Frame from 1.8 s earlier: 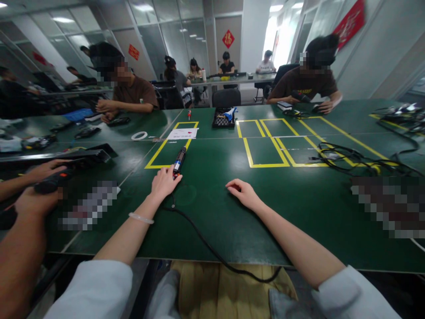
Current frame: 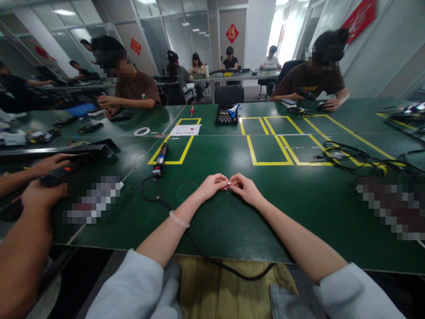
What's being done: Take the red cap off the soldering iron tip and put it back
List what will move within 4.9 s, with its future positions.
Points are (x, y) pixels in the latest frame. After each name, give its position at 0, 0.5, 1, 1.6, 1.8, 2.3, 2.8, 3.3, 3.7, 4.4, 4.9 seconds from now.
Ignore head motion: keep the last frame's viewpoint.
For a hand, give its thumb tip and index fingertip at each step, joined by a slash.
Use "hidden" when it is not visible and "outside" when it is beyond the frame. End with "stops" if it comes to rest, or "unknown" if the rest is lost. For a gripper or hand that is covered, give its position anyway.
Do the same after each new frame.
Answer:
black corded soldering iron: (160, 159) (160, 159) (160, 159) (177, 160) (183, 160) (223, 168) (224, 169) (224, 167) (207, 164) (155, 159) (153, 162)
left hand: (230, 183)/(228, 182) (229, 187)/(227, 183) (200, 171)/(196, 161) unknown

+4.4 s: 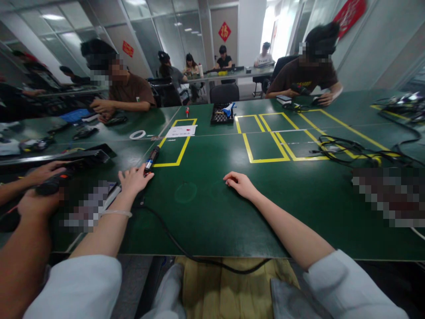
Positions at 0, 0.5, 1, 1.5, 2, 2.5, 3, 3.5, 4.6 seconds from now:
black corded soldering iron: (151, 162) (148, 165) (148, 165) (148, 165) (148, 165) (148, 165) (148, 165) (150, 163) (218, 167)
left hand: (153, 174)/(145, 167) (176, 168)/(175, 167) (226, 178)/(225, 169) (225, 181)/(224, 180) (225, 183)/(223, 179) (224, 183)/(224, 178) (193, 162)/(200, 162) (156, 177)/(147, 171) (221, 185)/(218, 169)

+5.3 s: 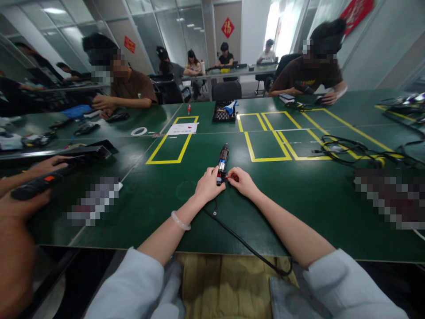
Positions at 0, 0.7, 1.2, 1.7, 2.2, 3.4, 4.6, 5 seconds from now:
black corded soldering iron: (222, 166) (222, 163) (198, 162) (159, 157) (157, 156) (156, 159) (158, 157) (160, 158)
left hand: (223, 184)/(219, 168) (227, 179)/(221, 166) (198, 175)/(193, 162) (161, 169)/(154, 160) (156, 165)/(153, 167) (227, 178)/(225, 179) (163, 170)/(154, 161) (166, 172)/(159, 164)

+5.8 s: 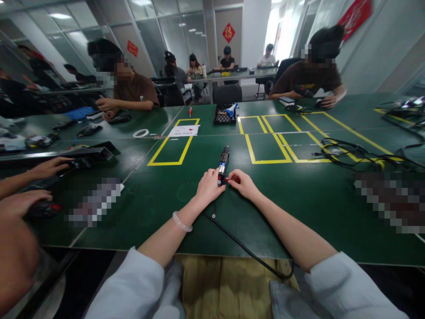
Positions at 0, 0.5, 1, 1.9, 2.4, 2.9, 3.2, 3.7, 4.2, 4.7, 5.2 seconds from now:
black corded soldering iron: (223, 167) (228, 167) (228, 165) (190, 158) (164, 155) stops
small red cap: (226, 179) (226, 181) hidden hidden hidden (189, 167) (224, 181) stops
left hand: (224, 186)/(221, 172) (227, 187)/(225, 172) (230, 182)/(225, 168) (191, 171)/(184, 162) (165, 166)/(158, 161) (189, 162)/(188, 163) (228, 180)/(229, 175) (226, 179)/(224, 182) (227, 184)/(225, 180) (208, 172)/(210, 164) (166, 170)/(160, 164)

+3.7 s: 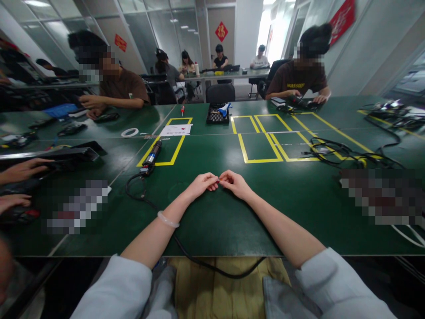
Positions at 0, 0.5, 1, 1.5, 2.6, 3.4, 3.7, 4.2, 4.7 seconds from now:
black corded soldering iron: (151, 158) (151, 158) (151, 158) (153, 157) (219, 167) (219, 164) (199, 162) (156, 154) (150, 153)
left hand: (218, 179)/(217, 182) (219, 184)/(217, 180) (200, 173)/(201, 164) (156, 171)/(150, 165) (219, 186)/(216, 171) (219, 181)/(213, 167) (200, 174)/(193, 164) (158, 166)/(150, 162) (152, 163)/(148, 163)

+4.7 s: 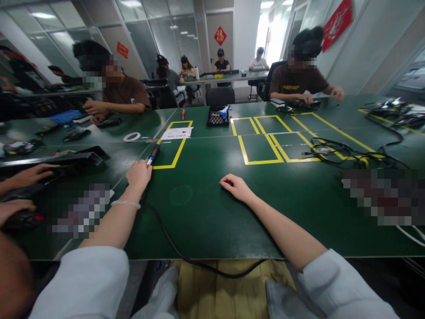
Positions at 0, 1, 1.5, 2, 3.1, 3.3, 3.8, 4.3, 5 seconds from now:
black corded soldering iron: (152, 157) (151, 161) (151, 161) (151, 161) (191, 164) (209, 167) (218, 169) (219, 167) (174, 161)
left hand: (154, 166)/(150, 166) (222, 183)/(220, 184) (222, 186)/(219, 182) (180, 166)/(173, 156) (195, 181)/(189, 172) (212, 185)/(207, 173) (220, 189)/(217, 173) (223, 185)/(217, 171) (177, 174)/(170, 165)

